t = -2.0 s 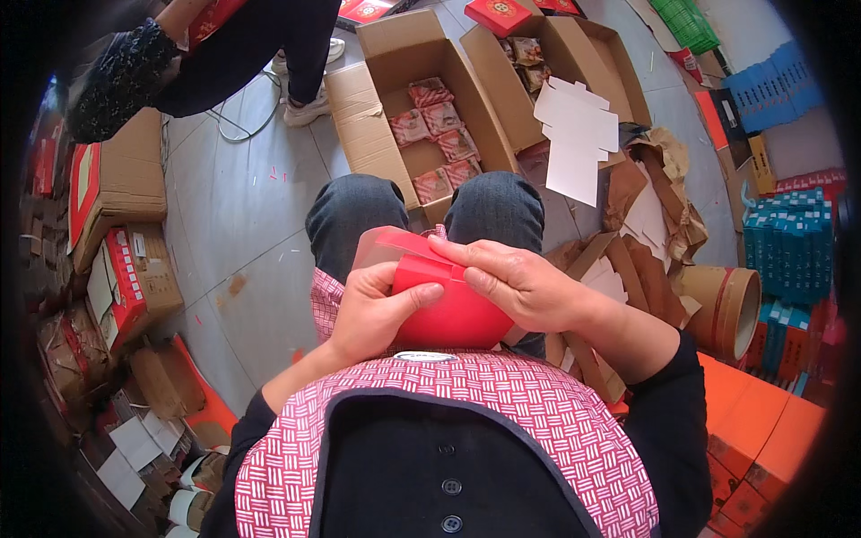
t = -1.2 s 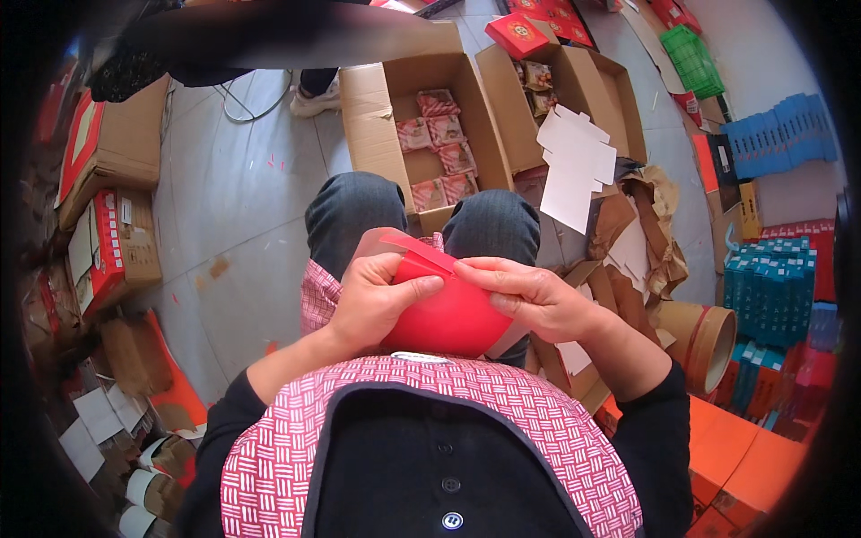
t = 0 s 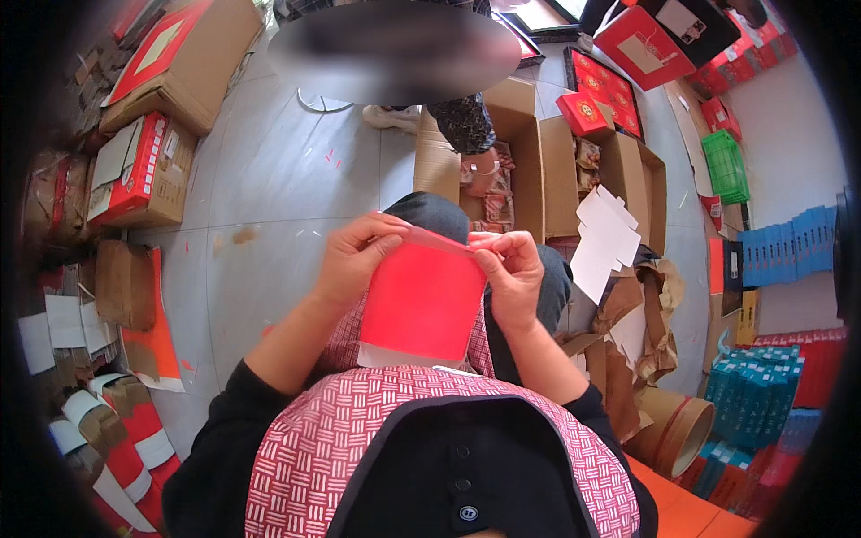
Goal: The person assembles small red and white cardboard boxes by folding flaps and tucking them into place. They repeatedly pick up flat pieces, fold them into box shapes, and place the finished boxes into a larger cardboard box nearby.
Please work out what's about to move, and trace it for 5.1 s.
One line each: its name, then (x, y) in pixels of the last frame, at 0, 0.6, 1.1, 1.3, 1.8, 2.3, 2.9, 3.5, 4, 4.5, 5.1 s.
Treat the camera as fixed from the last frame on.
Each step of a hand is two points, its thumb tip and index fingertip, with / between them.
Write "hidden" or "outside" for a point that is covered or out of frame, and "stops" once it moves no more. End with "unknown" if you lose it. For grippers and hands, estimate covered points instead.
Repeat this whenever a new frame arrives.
small red cardboard box: (421, 299) (428, 306) (424, 313) (427, 312) (429, 312) (422, 313) (417, 315) (418, 316) (423, 317) (422, 317) (421, 309)
left hand: (394, 239)/(403, 236) (411, 276)/(395, 232) (416, 284)/(416, 244) (411, 273)/(415, 256) (462, 284)/(460, 269) (448, 275)/(440, 261) (442, 269)/(442, 257) (434, 272)/(440, 255) (438, 271)/(449, 258) (436, 282)/(440, 267) (398, 289)/(394, 226)
right hand: (479, 247)/(480, 247) (449, 264)/(431, 242) (440, 275)/(413, 253) (450, 264)/(436, 250) (470, 272)/(454, 264) (473, 275)/(456, 253) (467, 267)/(460, 252) (455, 268)/(451, 256) (449, 264)/(446, 258) (433, 260)/(425, 249) (409, 256)/(403, 240)

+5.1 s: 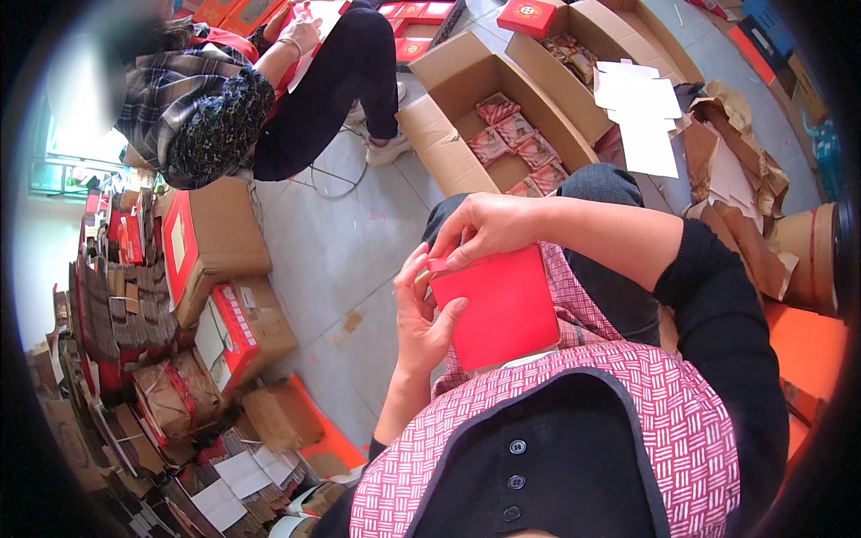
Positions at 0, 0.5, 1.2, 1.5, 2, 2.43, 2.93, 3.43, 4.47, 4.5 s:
small red cardboard box: (495, 307) (495, 306) (490, 323) (498, 317) (396, 133) (387, 148) (413, 85) (457, 100) stops
pink wrapped pastry packet: (488, 145) (488, 145) (488, 145) (488, 145) (488, 145) (486, 152) outside (477, 33) (549, 19) (549, 19)
left hand: (466, 301)/(425, 254) (464, 301)/(430, 259) (463, 307)/(463, 275) (479, 297)/(472, 252) (346, 138)/(365, 135) (332, 149)/(356, 143) (358, 122)/(375, 105) (408, 147)/(423, 122) (388, 156)/(397, 125) (388, 156)/(396, 125)
right hand: (452, 271)/(443, 259) (459, 273)/(441, 267) (488, 280)/(487, 275) (494, 265)/(497, 255) (525, 162)/(530, 158) (489, 166)/(480, 144) (428, 20)/outside (541, 6)/outside outside outside

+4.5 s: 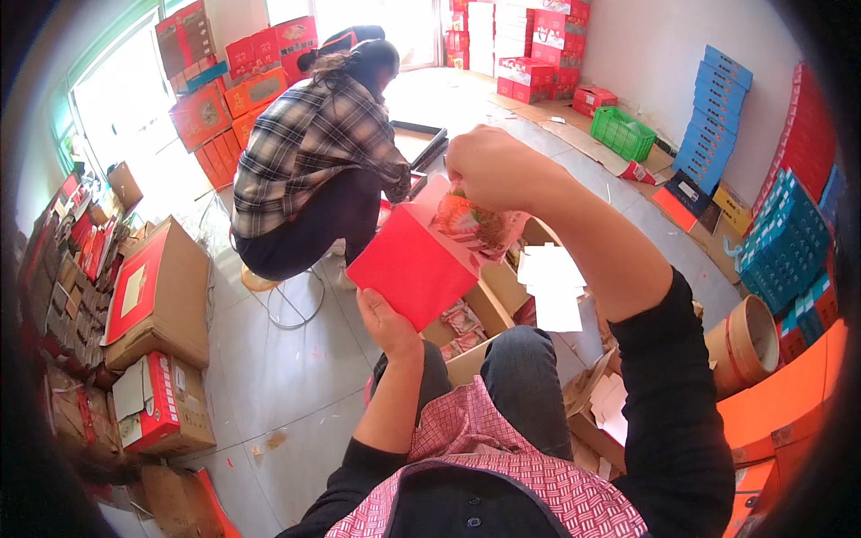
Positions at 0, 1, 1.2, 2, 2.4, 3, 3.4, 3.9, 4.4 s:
small red cardboard box: (413, 264) (458, 311) (464, 375) (468, 403) (461, 404) (462, 406) (466, 407) (471, 413) (467, 422)
left hand: (363, 292)/(370, 274) (411, 361)/(404, 338) (401, 390)/(388, 359) (430, 392)/(442, 384) (432, 399)/(427, 383) (451, 405)/(442, 400) (438, 406)/(432, 402) (441, 398)/(445, 403) (456, 422)/(444, 401)
right hand: (469, 181)/(465, 179) (498, 322)/(515, 284) (500, 373)/(507, 334) (474, 372)/(462, 375) (475, 382)/(462, 375) (471, 384)/(461, 377) (496, 375)/(492, 371) (492, 400)/(488, 389) (497, 397)/(492, 390)

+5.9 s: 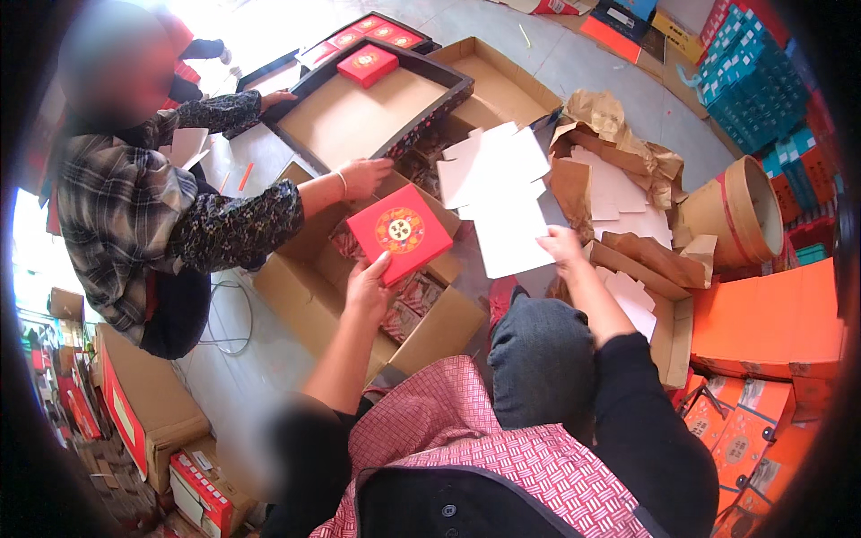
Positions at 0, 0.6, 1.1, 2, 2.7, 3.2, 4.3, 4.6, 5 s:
small red cardboard box: (400, 235) (378, 143) (239, 179) stops
small red and white cardboard box: (498, 195) (584, 186) (468, 231) (394, 422) (397, 475) (403, 430) (415, 473) (411, 478) (406, 483)
left hand: (383, 248)/(383, 246) (366, 160)/(369, 162) (424, 265)/(400, 205) (399, 459)/(392, 447) (402, 466)/(358, 433) (391, 444)/(346, 393) (405, 470)/(377, 440) (402, 475)/(370, 443) (391, 462)/(398, 448)
right hand: (532, 237)/(532, 236) (596, 254)/(593, 252) (525, 278)/(510, 267) (459, 440)/(453, 429) (396, 460)/(382, 437) (399, 362)/(394, 344) (403, 432)/(379, 423) (415, 442)/(385, 433) (421, 458)/(384, 449)

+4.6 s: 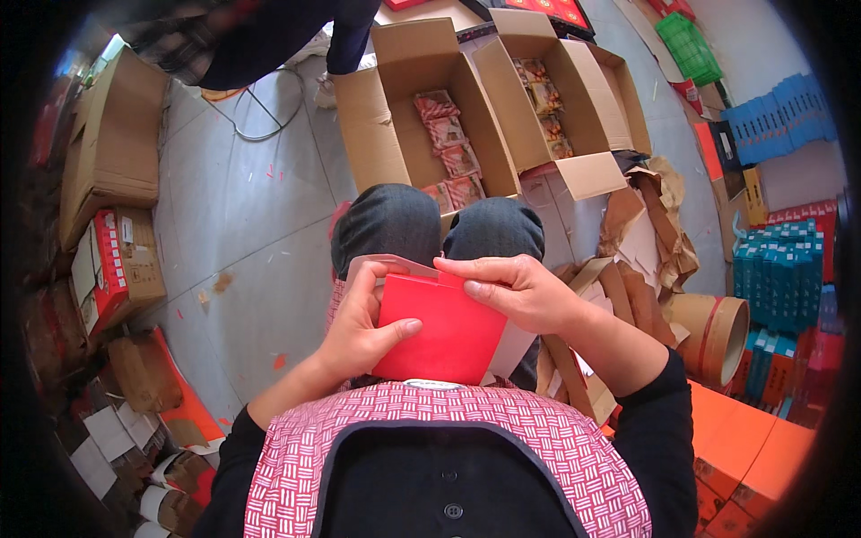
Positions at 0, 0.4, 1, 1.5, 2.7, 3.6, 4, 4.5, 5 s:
small red and white cardboard box: (441, 327) (437, 329) (431, 327) (426, 271) (455, 295) (459, 300) (453, 300) (448, 311) (444, 319)
left hand: (420, 322)/(405, 269) (425, 299)/(433, 290) (428, 287)/(437, 279) (393, 247)/(362, 191) (412, 256)/(427, 242) (415, 266)/(418, 219) (401, 260)/(412, 241) (392, 260)/(401, 254) (384, 261)/(394, 257)
right hand: (468, 289)/(440, 263) (467, 307)/(434, 277) (474, 312)/(440, 280) (487, 284)/(490, 238) (489, 244)/(492, 243) (451, 247)/(437, 229) (478, 208)/(475, 208) (508, 274)/(505, 256) (504, 273)/(497, 262)

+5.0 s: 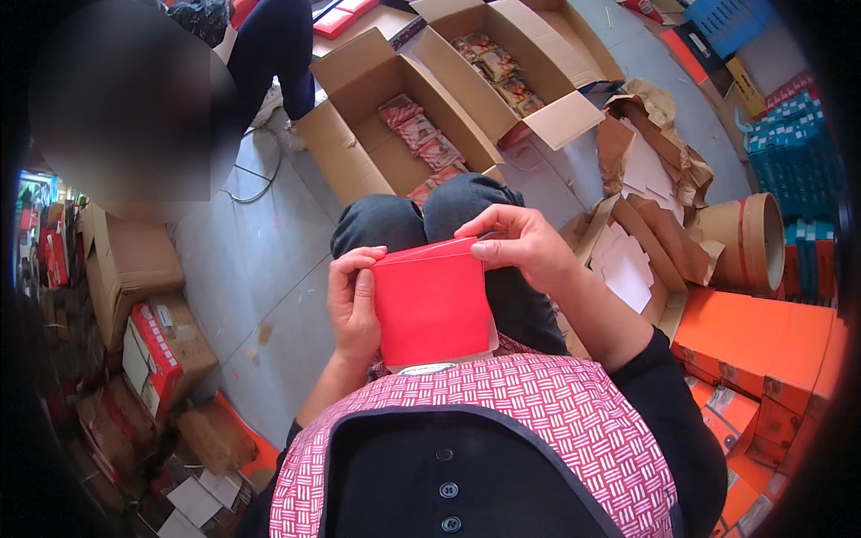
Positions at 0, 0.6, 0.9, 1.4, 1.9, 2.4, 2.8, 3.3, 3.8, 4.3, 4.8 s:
small red and white cardboard box: (433, 304) (436, 305) (433, 307) (419, 317) (348, 200) (366, 154) (367, 135) (360, 91) (358, 98) (433, 297) (444, 296)
yellow wrapped pastry packet: (499, 65) (499, 65) (499, 65) (499, 65) (499, 65) (499, 65) (517, 73) outside (389, 70) hidden hidden
left hand: (366, 269)/(373, 263) (448, 258)/(441, 250) (446, 263)/(441, 254) (397, 289)/(408, 251) (299, 170)/(295, 135) (329, 134)/(322, 105) (334, 120)/(322, 106) (308, 92)/(327, 92) (297, 132)/(326, 108) (371, 286)/(355, 236) (373, 268)/(401, 245)
right hand: (474, 244)/(468, 236) (466, 233)/(460, 237) (464, 261)/(456, 257) (438, 300)/(450, 237) (460, 152)/(455, 138) (520, 86)/(522, 91) (510, 77)/(513, 84) (454, 0)/outside outside (475, 278)/(501, 210) (500, 257)/(484, 241)

